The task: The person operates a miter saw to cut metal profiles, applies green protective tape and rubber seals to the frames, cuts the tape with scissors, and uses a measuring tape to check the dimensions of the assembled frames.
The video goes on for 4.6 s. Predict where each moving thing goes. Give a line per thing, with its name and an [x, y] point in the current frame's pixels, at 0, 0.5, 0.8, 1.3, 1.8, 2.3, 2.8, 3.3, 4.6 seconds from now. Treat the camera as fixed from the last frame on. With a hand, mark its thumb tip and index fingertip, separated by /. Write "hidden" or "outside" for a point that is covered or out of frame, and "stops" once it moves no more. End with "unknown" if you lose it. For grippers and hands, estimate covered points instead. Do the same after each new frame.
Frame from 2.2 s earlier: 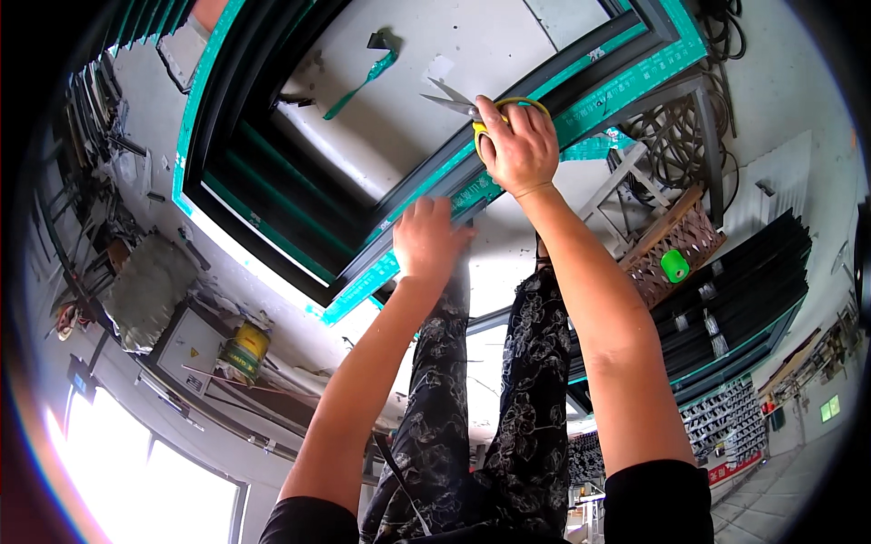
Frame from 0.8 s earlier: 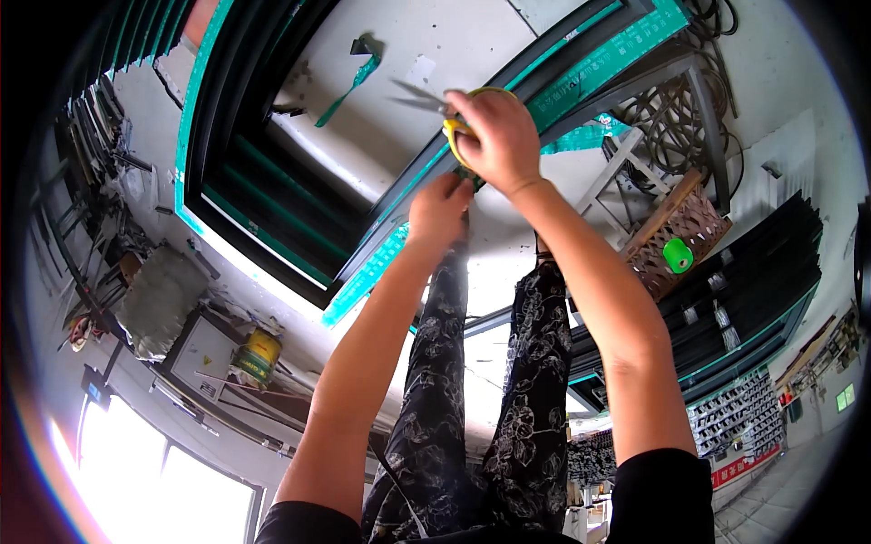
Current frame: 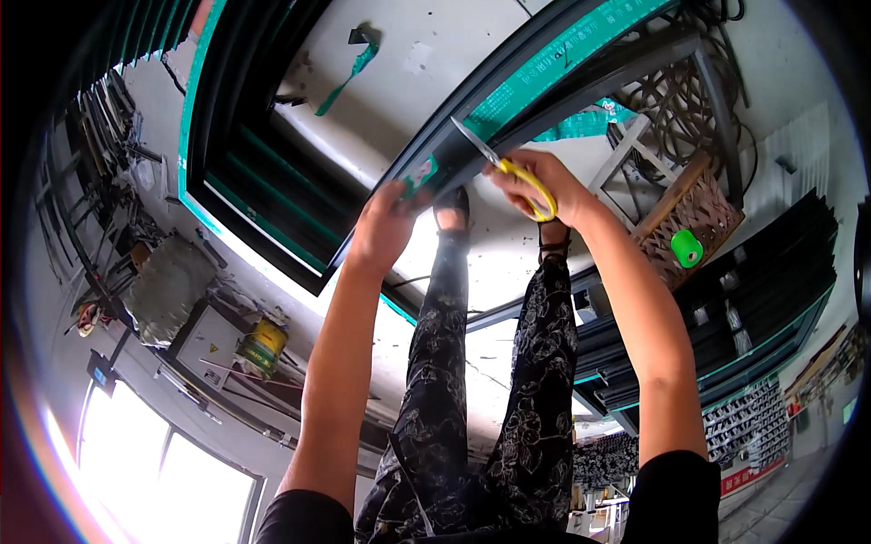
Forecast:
yellow-handled scissors: [509, 170] [448, 283] [418, 253] [477, 290] [661, 269] [647, 287] stops
scrap of green protective tape: [421, 177] [341, 254] [334, 263] [339, 328] hidden hidden hidden hidden hidden
left hand: [397, 187]/[406, 201] [335, 264]/[346, 285] [328, 271]/[339, 291] [338, 333]/[334, 336] [409, 360]/[408, 351] [406, 396]/[393, 381] [378, 408]/[367, 396] [329, 414]/[338, 408] [154, 330]/[149, 335]
right hand: [490, 177]/[490, 180] [443, 286]/[435, 283] [429, 249]/[411, 255] [479, 285]/[482, 263] [653, 263]/[664, 262] [625, 314]/[631, 316] [600, 302]/[602, 305] [240, 361]/[245, 353] [206, 324]/[211, 326]

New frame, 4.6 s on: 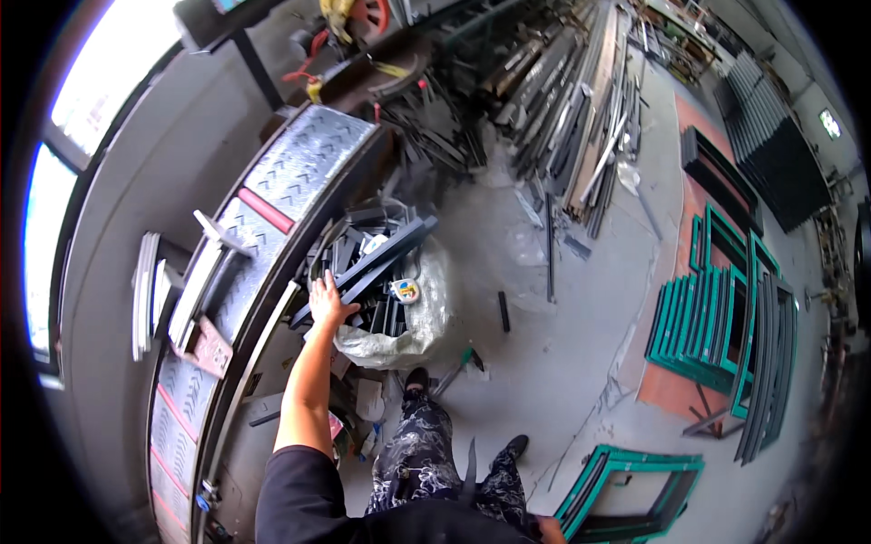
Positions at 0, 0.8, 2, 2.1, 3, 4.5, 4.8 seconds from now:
black metal profile: [370, 271] [384, 235] [691, 511] [691, 512] [657, 516] [589, 487] [610, 492]
black metal profile: [365, 261] [389, 223] [697, 517] [696, 516] outside [563, 519] [583, 515]
left hand: [354, 308]/[326, 270] [340, 306]/[332, 264] [681, 526]/[679, 518] [683, 526]/[680, 518] [653, 525]/[650, 515] [586, 492]/[590, 487] [611, 490]/[615, 484]
right hand: [540, 514]/[535, 516] [490, 482]/[495, 478] [672, 538]/[666, 538] [672, 536]/[665, 535] outside [564, 523]/[564, 522] [584, 516]/[580, 519]

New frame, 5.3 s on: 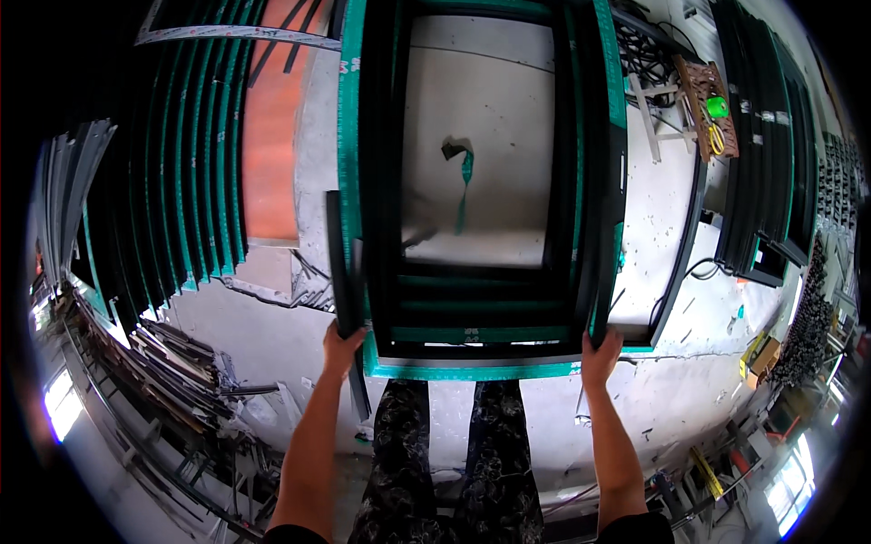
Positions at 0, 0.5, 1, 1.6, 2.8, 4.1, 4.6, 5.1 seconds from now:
black metal profile: [346, 302] [339, 280] [332, 266] [318, 270] [313, 208] [426, 338] [421, 342] [413, 353]
black metal profile: [602, 279] [631, 277] [621, 255] [634, 266] [587, 217] [485, 331] [478, 335] [472, 347]
black window frame with green tape: [479, 163] [487, 162] [470, 147] [475, 154] [485, 196] stops
left hand: [365, 329]/[354, 322] [360, 301]/[350, 294] [353, 285]/[341, 277] [334, 285]/[326, 279] [337, 221]/[323, 214] [415, 346]/[412, 329] [414, 348]/[409, 334] [421, 358]/[418, 342]
right hand: [589, 334]/[604, 329] [602, 305]/[615, 308] [595, 273]/[607, 277] [605, 292]/[617, 295] [592, 278]/[605, 270] [541, 287]/[525, 283] [515, 334]/[514, 320] [511, 325]/[511, 312]

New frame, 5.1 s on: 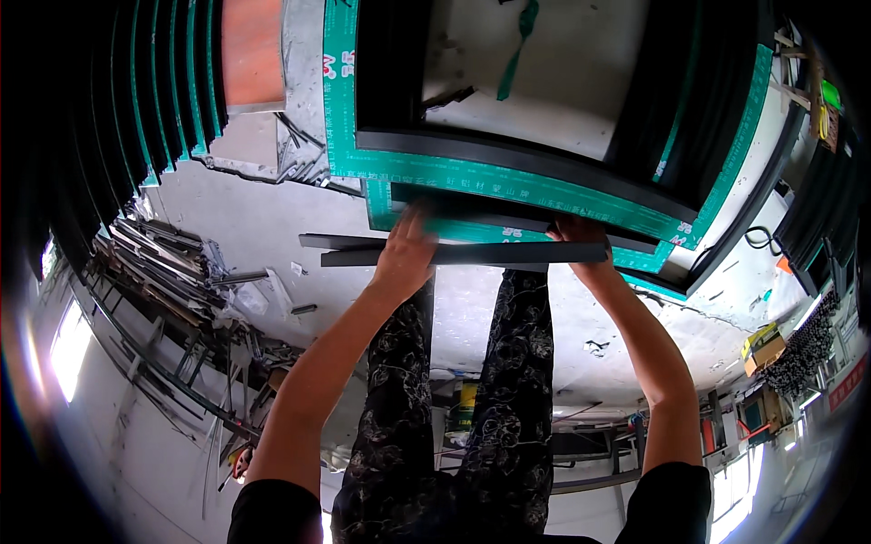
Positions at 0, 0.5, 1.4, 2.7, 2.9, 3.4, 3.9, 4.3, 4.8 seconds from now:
black metal profile: [419, 254] [418, 288] [689, 298] [628, 243] stops
black metal profile: [497, 253] [509, 278] [698, 310] [631, 251] stops
black window frame with green tape: [544, 61] [544, 61] [544, 61] [568, 36] [608, 12] outside stops
left hand: [429, 264]/[427, 243] [425, 298]/[423, 277] [494, 252]/[486, 230] [502, 229]/[524, 187] [509, 234]/[529, 191] [412, 300]/[403, 276] [284, 373]/[283, 357] [388, 443]/[392, 436] [344, 454]/[347, 453]
right hand: [555, 236]/[558, 219] [552, 264]/[564, 238] [645, 318]/[651, 322] [670, 277]/[669, 274] [680, 248]/[703, 243] [659, 296]/[674, 291] [568, 339]/[570, 341] [530, 330]/[541, 334] [352, 386]/[361, 387]

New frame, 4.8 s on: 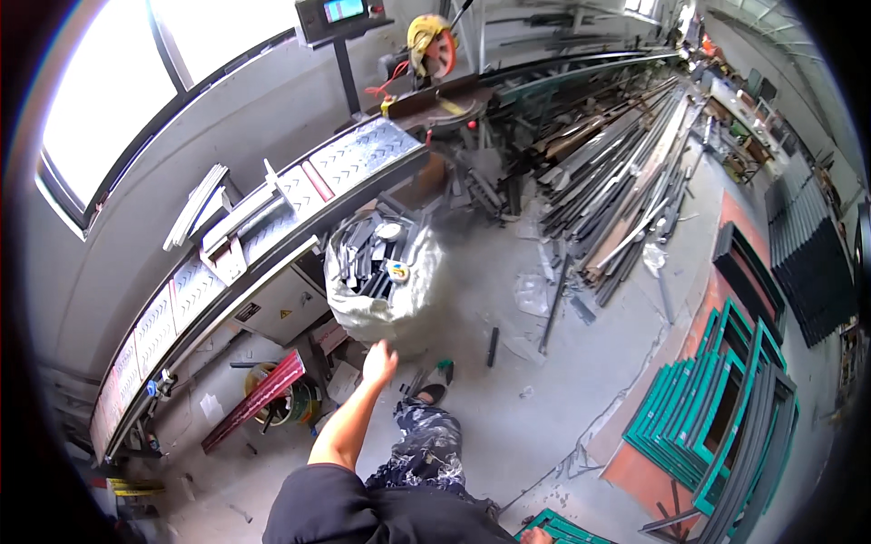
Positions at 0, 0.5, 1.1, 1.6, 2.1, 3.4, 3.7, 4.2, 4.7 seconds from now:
tape measure: [397, 272] [397, 266] [526, 437] outside outside outside stops
left hand: [395, 352]/[387, 348] [399, 282]/[401, 267] [508, 453]/[536, 437] outside outside outside stops
right hand: [531, 526]/[529, 530] [480, 442]/[483, 439] [542, 426]/[536, 427] outside outside [503, 510]/[499, 505] [511, 510]/[507, 505] [517, 518]/[513, 512] [517, 517]/[513, 511]

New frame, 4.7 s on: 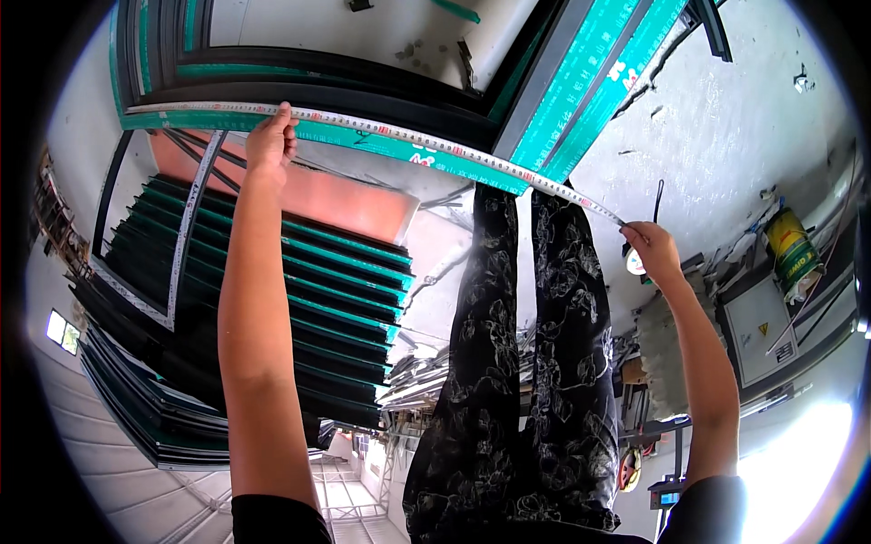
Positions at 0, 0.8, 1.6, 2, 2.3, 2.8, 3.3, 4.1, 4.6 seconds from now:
tape measure: [637, 258] [637, 255] [803, 165] [802, 79] [798, 52] [788, 44] hidden [780, 99] [620, 209]
left hand: [289, 101]/[292, 121] [288, 103]/[289, 121] outside unknown
right hand: [626, 229]/[628, 229] [626, 228]/[627, 229] [762, 134]/[759, 133] [764, 68]/[761, 69] [760, 45]/[755, 46] [755, 36]/[750, 37] [762, 33]/[760, 33] [730, 83]/[728, 58] [638, 156]/[638, 161]

